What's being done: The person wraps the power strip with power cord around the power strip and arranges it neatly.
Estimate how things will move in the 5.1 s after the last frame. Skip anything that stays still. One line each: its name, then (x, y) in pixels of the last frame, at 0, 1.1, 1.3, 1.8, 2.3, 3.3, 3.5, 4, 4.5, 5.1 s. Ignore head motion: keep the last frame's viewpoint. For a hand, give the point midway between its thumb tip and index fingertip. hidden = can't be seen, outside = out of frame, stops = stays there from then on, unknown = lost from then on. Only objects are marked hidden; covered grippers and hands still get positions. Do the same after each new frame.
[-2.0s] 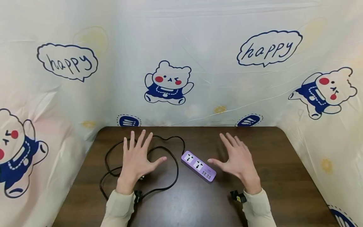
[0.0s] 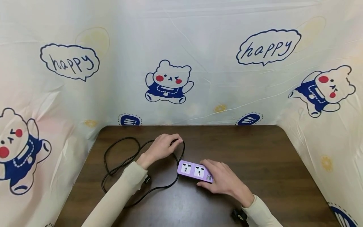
purple power strip with black cord: (196, 171) (194, 164) (194, 166) (196, 168) (194, 169) (193, 163) (194, 162) (196, 161) (198, 167) (197, 172)
left hand: (177, 142) (184, 153) (180, 149) (177, 151) (182, 152) (180, 162) (172, 164) (174, 176) (170, 173) (169, 166)
right hand: (193, 176) (191, 169) (191, 171) (191, 172) (190, 174) (186, 165) (189, 163) (192, 167) (193, 173) (193, 178)

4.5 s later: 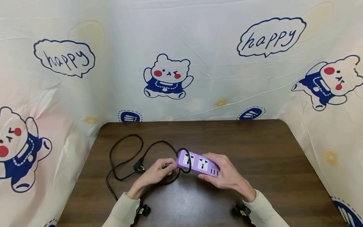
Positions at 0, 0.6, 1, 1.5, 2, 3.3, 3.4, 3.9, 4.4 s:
purple power strip with black cord: (198, 163) (197, 168) (197, 169) (195, 170) (194, 170) (192, 165) stops
left hand: (170, 169) (169, 162) (175, 157) (176, 155) (179, 156) (178, 153) (179, 154) (182, 155) (183, 153)

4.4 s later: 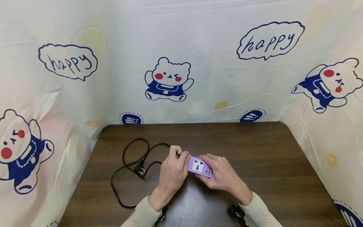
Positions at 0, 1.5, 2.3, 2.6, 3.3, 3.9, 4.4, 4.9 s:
purple power strip with black cord: (193, 165) (201, 158) (204, 153) (204, 153) (200, 159) (198, 166) (195, 170) (193, 171)
left hand: (184, 155) (181, 178) (179, 177) (176, 176) (179, 171) (182, 166) (174, 160) (176, 154)
right hand: (192, 168) (199, 163) (199, 160) (199, 159) (195, 166) (194, 172) (191, 176) (189, 175)

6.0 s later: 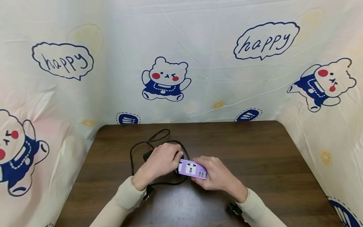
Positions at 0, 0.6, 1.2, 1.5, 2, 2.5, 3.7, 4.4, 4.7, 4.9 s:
purple power strip with black cord: (188, 168) (188, 162) (188, 158) (189, 157) (190, 155) (193, 153) (198, 153) (199, 155) stops
left hand: (175, 156) (175, 152) (173, 153) (176, 150) (177, 153) (175, 166) (178, 175) stops
right hand: (186, 172) (187, 166) (188, 163) (188, 161) (190, 159) (191, 157) (194, 159) (196, 161) (195, 163) (193, 163)

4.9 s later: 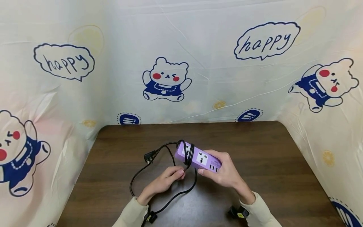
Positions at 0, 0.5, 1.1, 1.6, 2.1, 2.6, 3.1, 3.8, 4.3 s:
purple power strip with black cord: (199, 157) (196, 162) (193, 171) (196, 166) (194, 170) (191, 174) (191, 174) (192, 168) (194, 161)
left hand: (176, 177) (179, 170) (176, 167) (171, 158) (175, 154) (174, 155) (171, 157) (175, 162) (177, 164)
right hand: (194, 164) (191, 168) (189, 177) (193, 173) (190, 176) (187, 180) (188, 179) (190, 174) (192, 167)

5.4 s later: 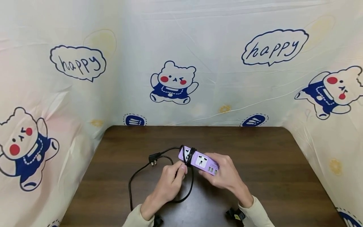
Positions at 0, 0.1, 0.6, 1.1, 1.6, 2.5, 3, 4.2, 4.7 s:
purple power strip with black cord: (198, 160) (197, 159) (199, 158) (202, 157) (204, 156) (204, 158) (200, 163) (206, 163) (192, 179)
left hand: (180, 170) (180, 171) (184, 174) (186, 178) (184, 178) (183, 180) (183, 177) (173, 163) (176, 163)
right hand: (196, 165) (195, 165) (196, 163) (198, 163) (201, 162) (200, 165) (196, 169) (202, 169) (187, 183)

